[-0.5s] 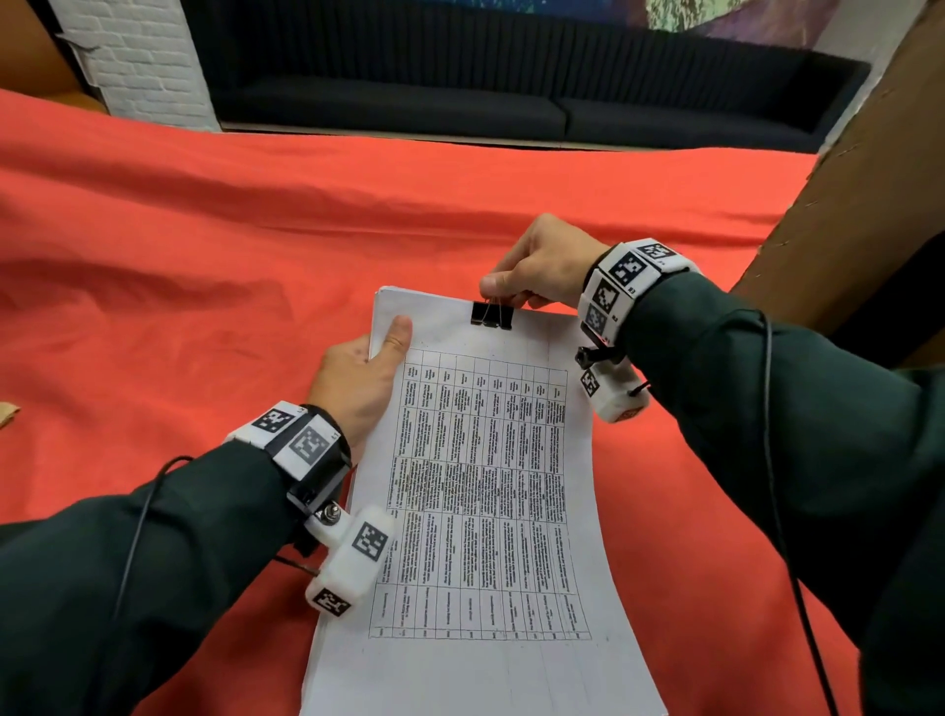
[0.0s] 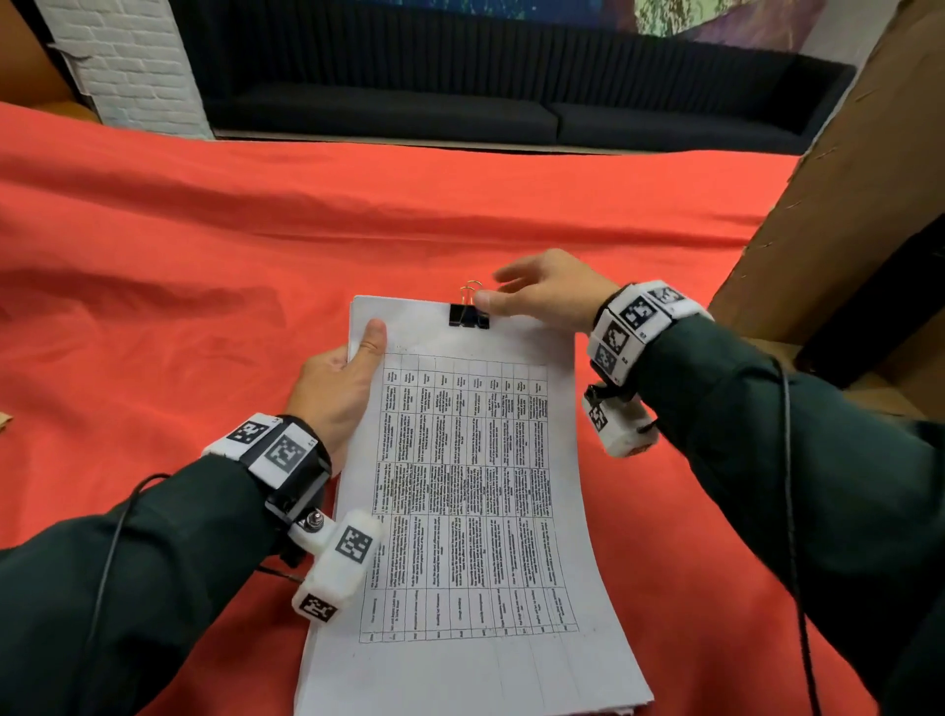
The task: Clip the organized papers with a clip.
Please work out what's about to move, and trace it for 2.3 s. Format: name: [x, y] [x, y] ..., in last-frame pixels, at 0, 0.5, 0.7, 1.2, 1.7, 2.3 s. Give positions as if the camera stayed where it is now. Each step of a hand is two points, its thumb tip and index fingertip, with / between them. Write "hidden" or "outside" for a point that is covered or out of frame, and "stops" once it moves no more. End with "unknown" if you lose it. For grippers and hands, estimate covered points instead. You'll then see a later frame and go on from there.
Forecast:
stack of printed papers: [465, 487] [478, 478] [468, 490] [469, 477] [474, 500] [474, 504]
black binder clip: [470, 314] [458, 315] [447, 357] stops
left hand: [388, 319]/[402, 367] [432, 402]/[409, 414] [392, 418]/[385, 427] [372, 451]/[355, 468] [383, 610]/[304, 672] [396, 694]/[346, 627]
right hand: [471, 294]/[493, 284] [530, 386]/[532, 391] [545, 455]/[540, 408] [581, 462]/[581, 455] [600, 586]/[652, 604] [619, 642]/[608, 549]

